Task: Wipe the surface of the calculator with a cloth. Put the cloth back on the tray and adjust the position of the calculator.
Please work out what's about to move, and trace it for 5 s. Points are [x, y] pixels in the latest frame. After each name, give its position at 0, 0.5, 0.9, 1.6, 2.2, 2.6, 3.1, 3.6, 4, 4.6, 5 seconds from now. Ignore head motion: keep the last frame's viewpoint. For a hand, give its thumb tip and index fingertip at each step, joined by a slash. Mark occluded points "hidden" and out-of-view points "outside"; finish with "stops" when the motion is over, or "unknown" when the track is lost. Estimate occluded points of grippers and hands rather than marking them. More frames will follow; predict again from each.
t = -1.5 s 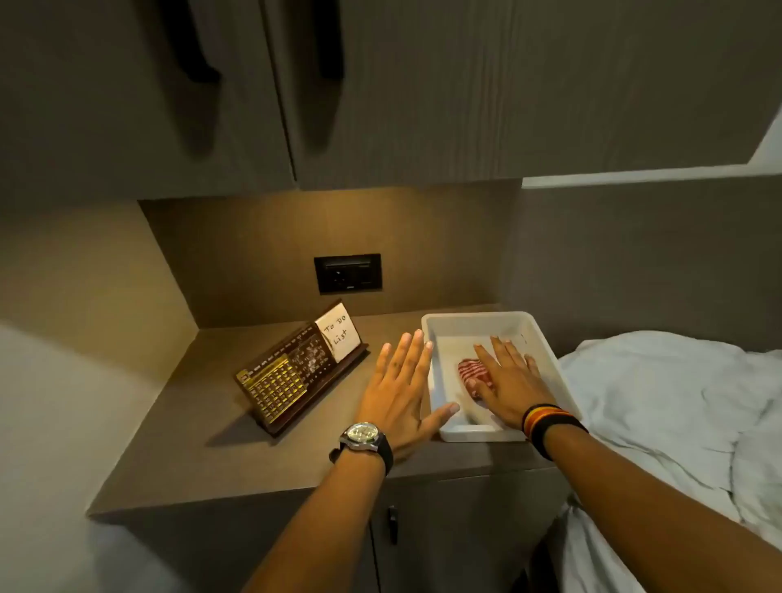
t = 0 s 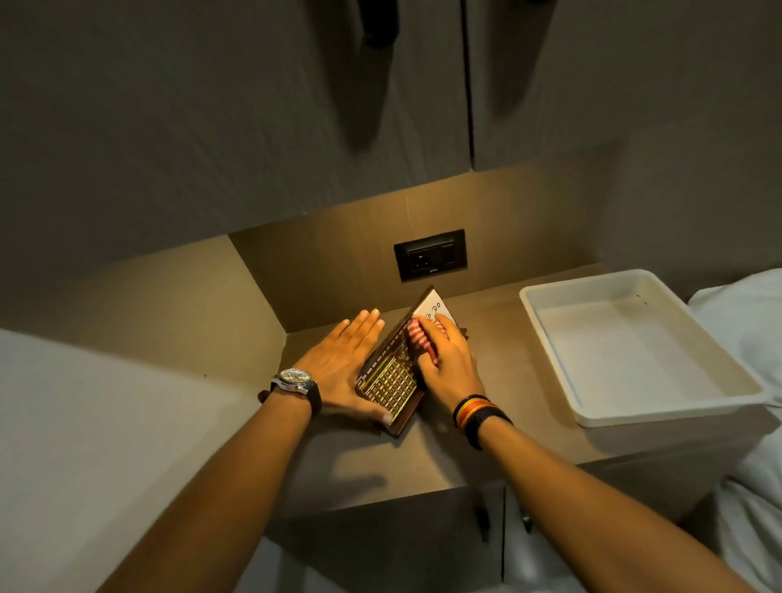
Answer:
red and white checked cloth: [423, 334] [420, 335] [419, 331] [417, 321] [422, 339] [426, 335] [415, 358] [410, 332] [410, 324] [434, 324] [580, 311]
left hand: [390, 415]/[382, 318] [392, 422]/[392, 317] [397, 419]/[391, 317] [401, 419]/[390, 317] [405, 418]/[395, 314] [407, 415]/[395, 314] [406, 415]/[390, 315] [407, 414]/[388, 314] [409, 414]/[389, 315] [421, 412]/[395, 313] [523, 354]/[483, 302]
right hand: [424, 353]/[423, 317] [422, 351]/[423, 315] [426, 351]/[420, 313] [415, 345]/[408, 312] [426, 366]/[421, 323] [432, 361]/[424, 321] [418, 383]/[414, 341] [413, 359]/[401, 323] [416, 346]/[402, 307] [456, 342]/[442, 301] [602, 326]/[584, 295]

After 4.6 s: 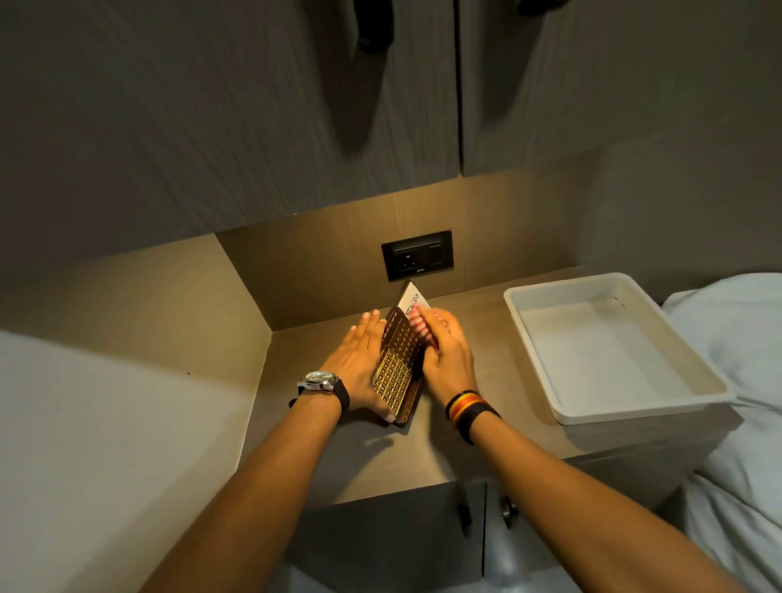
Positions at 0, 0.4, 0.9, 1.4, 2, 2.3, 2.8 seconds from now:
red and white checked cloth: [420, 323] [562, 311] [576, 351] [600, 350] stops
brown calculator-like desk calendar with to-do note: [404, 353] [401, 348] [401, 348] [401, 348] [390, 342] [402, 335] [410, 338]
left hand: [407, 409]/[382, 312] [506, 353]/[469, 301] [579, 386]/[538, 345] [467, 383]/[415, 360] [369, 356]/[328, 366] [346, 318]/[326, 326] [354, 321]/[327, 328]
right hand: [441, 340]/[428, 300] [582, 326]/[566, 296] [571, 372]/[575, 332] [472, 304]/[471, 280] [427, 281]/[424, 299] [458, 298]/[451, 313] [467, 309]/[474, 308]

